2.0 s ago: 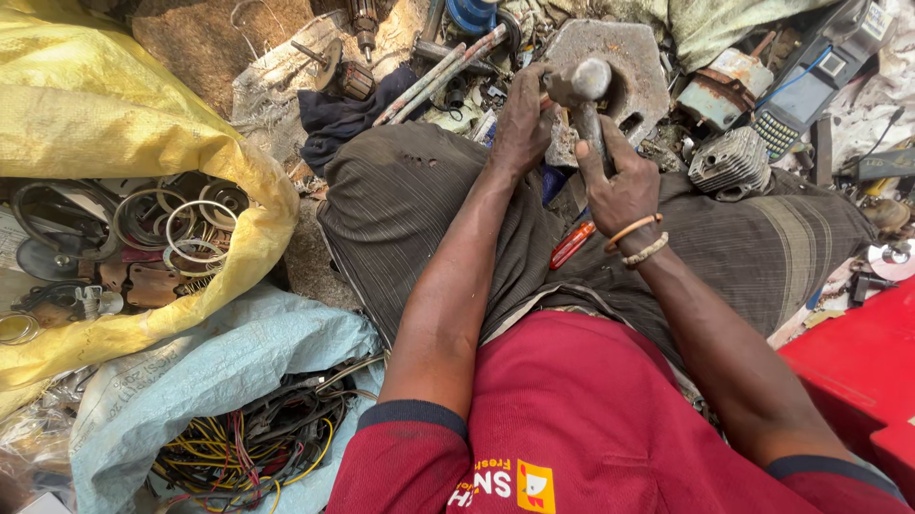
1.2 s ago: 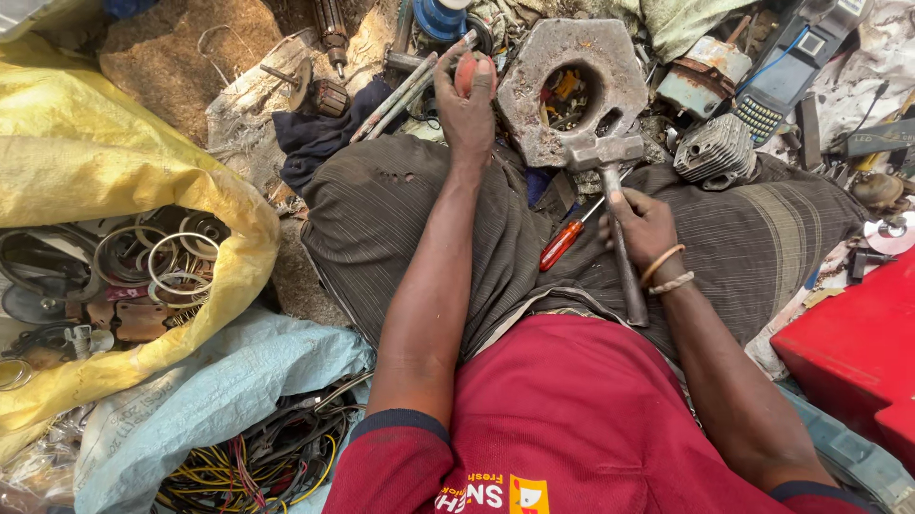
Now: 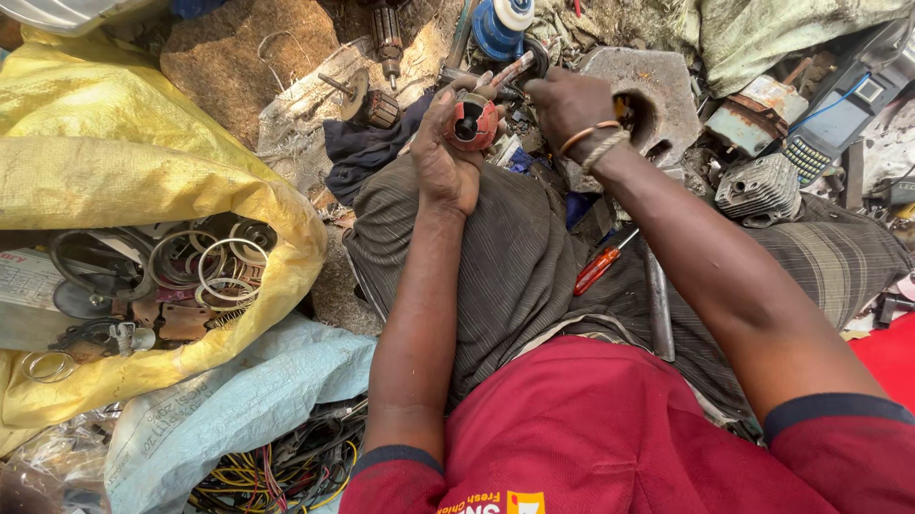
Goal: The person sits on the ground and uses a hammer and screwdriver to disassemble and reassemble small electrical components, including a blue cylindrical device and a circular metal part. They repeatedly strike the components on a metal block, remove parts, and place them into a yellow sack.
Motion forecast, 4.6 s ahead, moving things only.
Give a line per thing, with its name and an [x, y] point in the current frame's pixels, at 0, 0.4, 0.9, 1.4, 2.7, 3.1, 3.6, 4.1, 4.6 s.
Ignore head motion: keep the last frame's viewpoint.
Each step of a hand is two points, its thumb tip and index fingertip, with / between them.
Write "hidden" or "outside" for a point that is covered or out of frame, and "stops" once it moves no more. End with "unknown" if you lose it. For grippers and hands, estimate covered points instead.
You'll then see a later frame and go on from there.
round metal horn body: [473, 123] [477, 123] [486, 124] [501, 116] [483, 91] [518, 102] [597, 147] [609, 190] [632, 188]
red plastic horn cover: [475, 123] [479, 123] [488, 124] [503, 118] [485, 92] [521, 105] [593, 145] [607, 192] [550, 173]
left hand: [446, 96]/[469, 79] [452, 94]/[479, 84] [458, 98]/[486, 88] [481, 85]/[504, 81] [448, 68]/[469, 56] [492, 60]/[525, 58] [505, 114]/[559, 99] [611, 182]/[605, 138] [542, 142]/[573, 155]
right hand: [534, 90]/[538, 97] [523, 103]/[536, 95] [584, 32]/[585, 31] outside unknown

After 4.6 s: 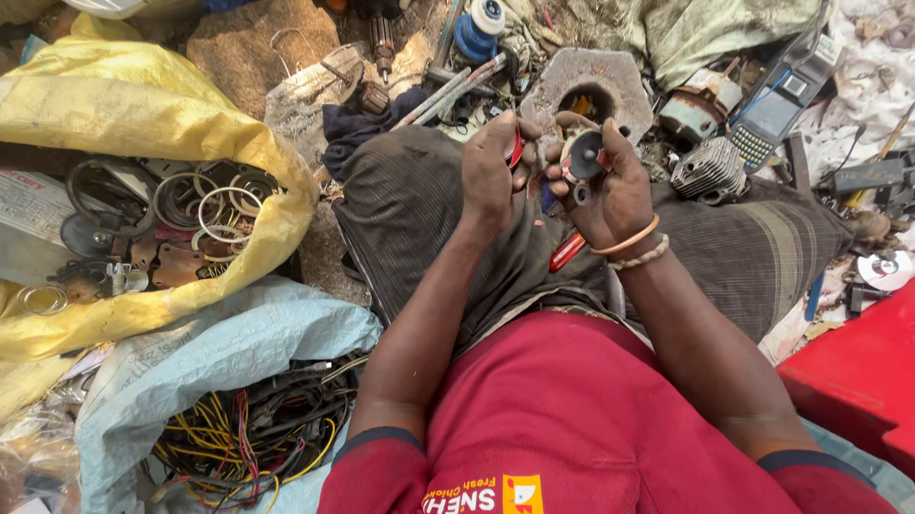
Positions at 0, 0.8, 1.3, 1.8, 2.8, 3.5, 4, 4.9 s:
round metal horn body: [585, 157] [650, 233] [657, 226] [642, 205] [577, 194] [673, 186] [662, 233] [666, 188]
red plastic horn cover: [515, 148] [503, 144] [497, 141] hidden hidden hidden hidden hidden
black diaphragm disc: [586, 154] [652, 233] [660, 224] [645, 204] hidden [677, 183] [667, 231] [668, 187]
left hand: [506, 120]/[534, 133] [512, 173]/[509, 169] [514, 119]/[516, 137] [522, 203]/[517, 205] [553, 167]/[578, 170] [497, 114]/[500, 145] [550, 192]/[547, 202] [555, 194]/[540, 201]
right hand: [614, 126]/[562, 122] [681, 209]/[640, 207] [691, 202]/[649, 202] [707, 186]/[633, 174] [543, 218]/[587, 148] [737, 148]/[670, 168] [704, 198]/[665, 216] [693, 157]/[669, 162]

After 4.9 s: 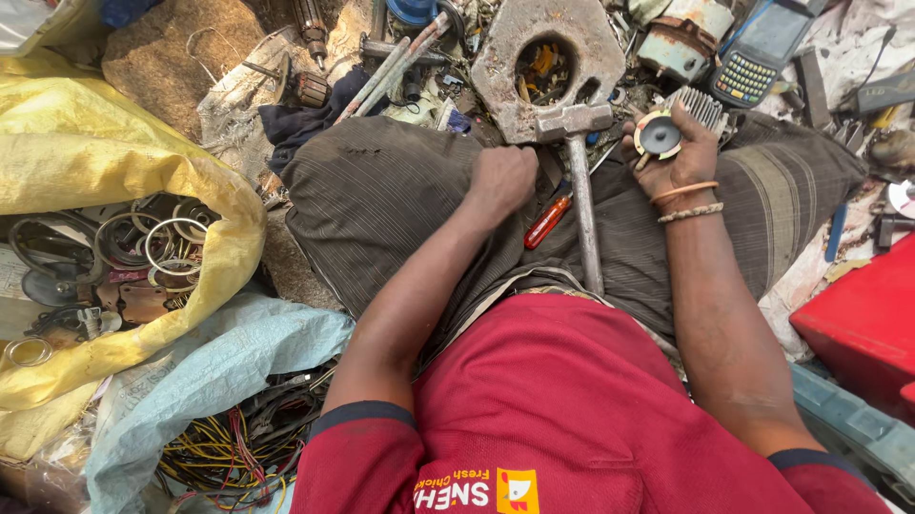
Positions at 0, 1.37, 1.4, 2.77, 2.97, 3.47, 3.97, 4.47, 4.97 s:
round metal horn body: [658, 137] [511, 60] stops
black diaphragm disc: [659, 136] [508, 60] stops
left hand: [537, 158]/[522, 167] [418, 125]/[418, 123] [422, 120]/[427, 119] [333, 160]/[365, 156] [332, 165]/[365, 160] [391, 117]/[399, 123] [465, 105]/[467, 106] [474, 102]/[473, 105] [329, 63]/[318, 53]
right hand: [684, 98]/[659, 107] [506, 22]/[526, 13] [511, 30]/[518, 32] outside [342, 49]/[328, 54] [669, 170]/[644, 161] [663, 217]/[642, 208] [596, 129]/[586, 123] [509, 66]/[519, 50]

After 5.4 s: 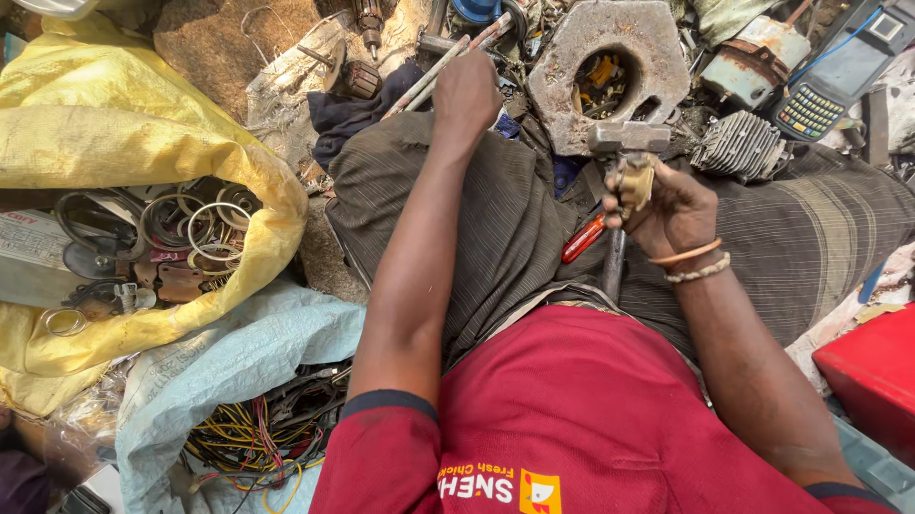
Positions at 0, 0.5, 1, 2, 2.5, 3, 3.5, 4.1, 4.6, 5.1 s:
round metal horn body: [632, 183] [619, 222] [625, 212] [623, 206] [633, 176] [628, 205] [626, 213] [624, 218] [636, 220] [642, 221]
black diaphragm disc: hidden hidden hidden hidden [637, 176] [627, 208] [625, 216] [621, 222] [631, 223] [630, 239]
left hand: [488, 78]/[489, 78] [482, 64]/[484, 70] [480, 62]/[479, 73] outside [550, 137]/[546, 122] [605, 214]/[611, 158] [601, 199]/[612, 174] [608, 198]/[612, 179] [610, 220]/[644, 183] [613, 233]/[623, 220]
right hand: [669, 165]/[631, 164] [644, 200]/[608, 207] [652, 193]/[614, 200] [650, 188]/[614, 191] [620, 202]/[627, 153] [621, 231]/[640, 180] [626, 237]/[641, 188] [612, 244]/[635, 168] [622, 255]/[642, 160] [628, 270]/[634, 179]

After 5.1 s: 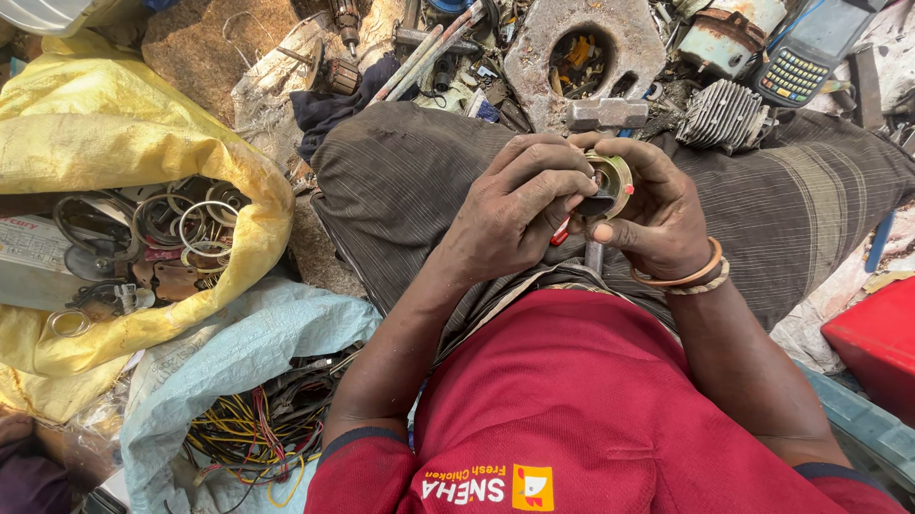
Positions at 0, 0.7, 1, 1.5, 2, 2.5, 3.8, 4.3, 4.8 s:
round metal horn body: [605, 184] [600, 207] [590, 207] [589, 183] [568, 188] [508, 175] hidden hidden hidden
black diaphragm disc: [593, 203] [579, 209] [569, 211] [538, 190] [498, 170] [461, 153] hidden hidden hidden
left hand: [584, 203]/[591, 187] [573, 214]/[562, 199] [561, 195]/[559, 181] [522, 176]/[511, 168] [532, 196]/[522, 182] [400, 133]/[409, 136] [427, 189]/[420, 193] [429, 190]/[426, 195] [473, 231]/[464, 223]
right hand: [600, 238]/[602, 147] [611, 258]/[606, 179] [599, 251]/[597, 178] [614, 200]/[603, 147] [570, 200]/[571, 149] [507, 203]/[507, 155] outside [575, 108]/[552, 98] [586, 201]/[591, 180]

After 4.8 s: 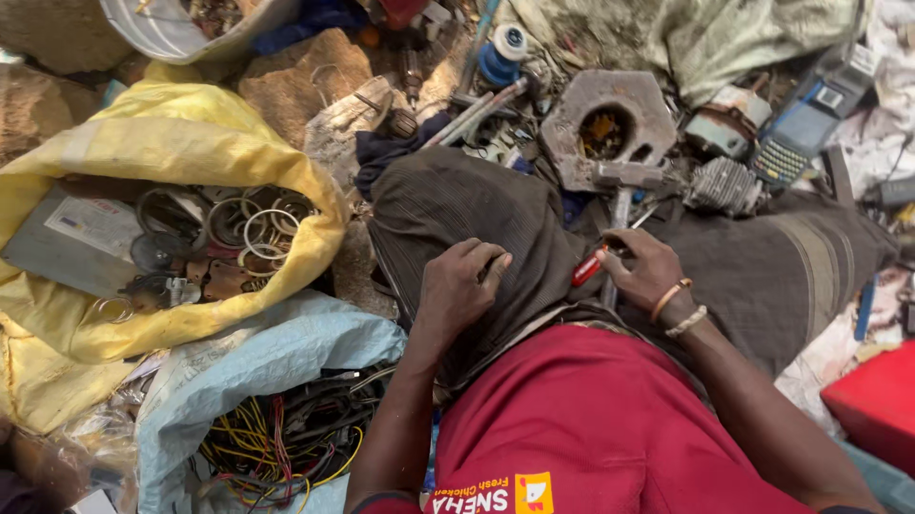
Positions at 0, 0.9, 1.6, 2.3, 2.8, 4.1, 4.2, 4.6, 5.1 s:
steel hammer: [620, 217] [632, 232] [625, 211] [638, 222] [626, 205] [735, 108] [681, 122] [671, 124] [639, 125]
blue and white cylindrical device: [502, 54] [502, 54] [491, 35] [537, 121] [551, 122] [561, 126] stops
left hand: [508, 263]/[499, 257] [487, 90]/[476, 86] [514, 28]/outside [537, 145]/[529, 79] [556, 160]/[517, 96] [532, 139]/[532, 139] [534, 140]/[534, 140] [530, 133]/[529, 132] [535, 139]/[534, 139]
right hand: [604, 253]/[607, 236] [601, 289]/[606, 252] [605, 296]/[609, 264] [636, 262]/[626, 226] [618, 227]/[617, 234] [677, 169]/[699, 149] [647, 171]/[665, 159] [664, 189]/[686, 162] [639, 179]/[676, 139]

